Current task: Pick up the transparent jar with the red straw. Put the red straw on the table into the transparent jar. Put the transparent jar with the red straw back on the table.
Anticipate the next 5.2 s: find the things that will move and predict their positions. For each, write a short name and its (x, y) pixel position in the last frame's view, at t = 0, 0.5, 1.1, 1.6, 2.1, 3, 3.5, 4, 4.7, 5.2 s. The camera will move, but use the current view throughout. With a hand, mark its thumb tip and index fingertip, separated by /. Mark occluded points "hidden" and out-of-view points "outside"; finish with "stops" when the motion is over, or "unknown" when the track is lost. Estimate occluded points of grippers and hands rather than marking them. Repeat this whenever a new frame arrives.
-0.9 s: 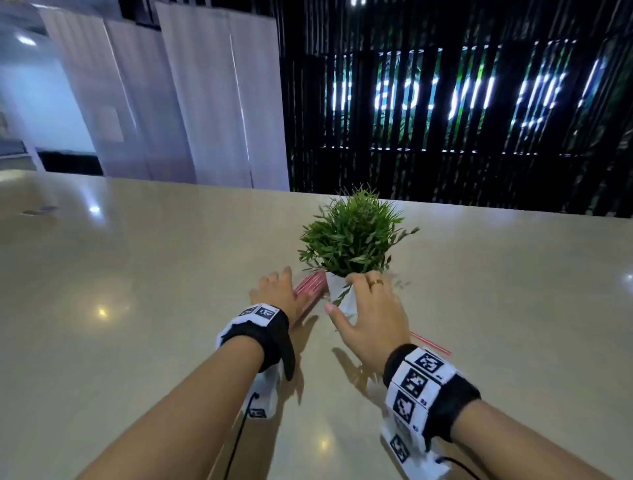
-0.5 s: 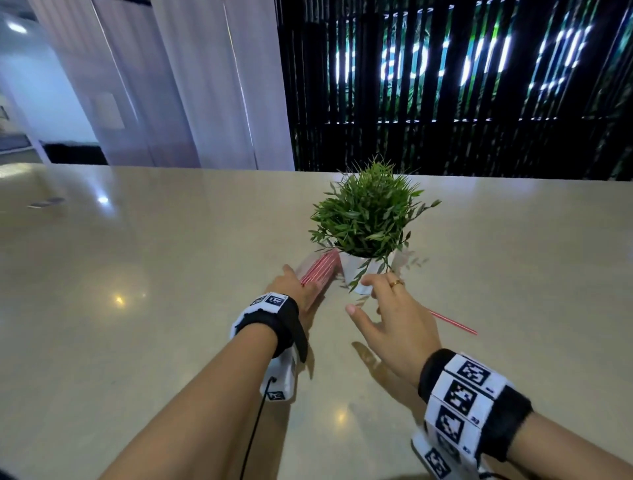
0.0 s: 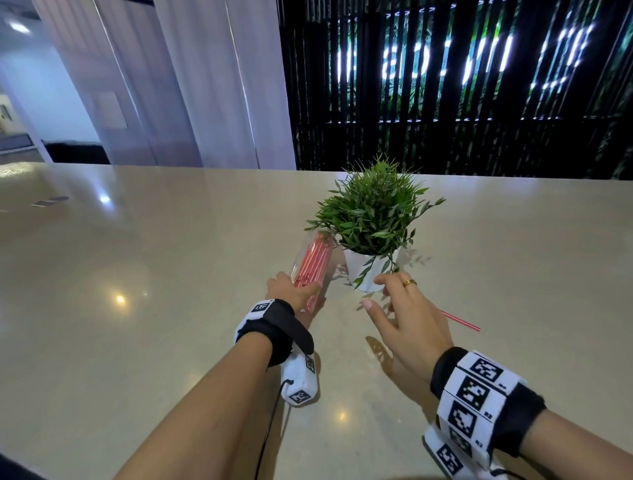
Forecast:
transparent jar of red straws: (313, 267) (299, 233) (381, 240) (375, 262) (380, 282) (404, 301) (421, 301) (415, 298) (422, 296) (421, 291)
single red straw: (454, 318) (454, 318) (454, 318) (454, 318) (450, 307) (494, 272) (558, 127) (473, 150) hidden hidden
left hand: (320, 282)/(293, 284) (317, 256)/(291, 254) (402, 285)/(374, 254) (389, 294)/(373, 249) (384, 286)/(388, 271) (415, 297)/(412, 278) (426, 307)/(431, 272) (425, 303)/(422, 262) (436, 299)/(429, 255) (439, 292)/(424, 254)
right hand: (365, 295)/(369, 277) (370, 286)/(372, 276) (460, 289)/(475, 300) (454, 318)/(461, 318) (455, 313)/(454, 311) (465, 280)/(470, 282) (489, 153)/(510, 141) (423, 165)/(436, 165) (433, 180)/(416, 185) (485, 235)/(500, 247)

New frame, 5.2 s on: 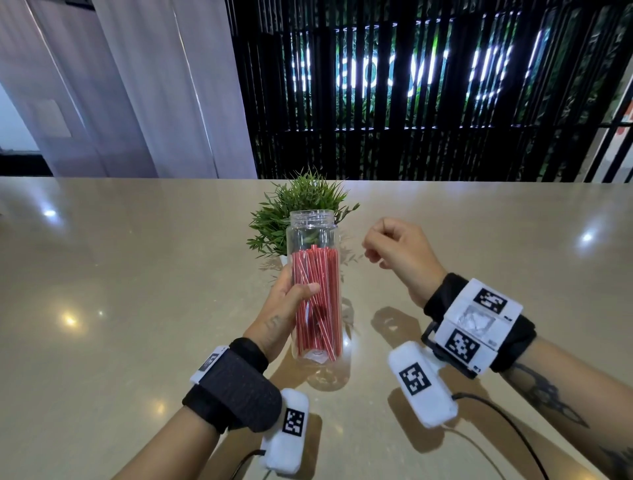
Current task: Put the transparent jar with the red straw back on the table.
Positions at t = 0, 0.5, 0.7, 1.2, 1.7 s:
transparent jar of red straws: (315, 287) (347, 293) (377, 302) (397, 246) (392, 255)
left hand: (324, 286)/(323, 256) (356, 292)/(343, 261) (385, 302)/(377, 265) (390, 260)/(385, 234) (381, 275)/(382, 245)
right hand: (365, 238)/(370, 247) (353, 302)/(353, 269) (379, 310)/(386, 280) (391, 270)/(406, 241) (402, 275)/(407, 245)

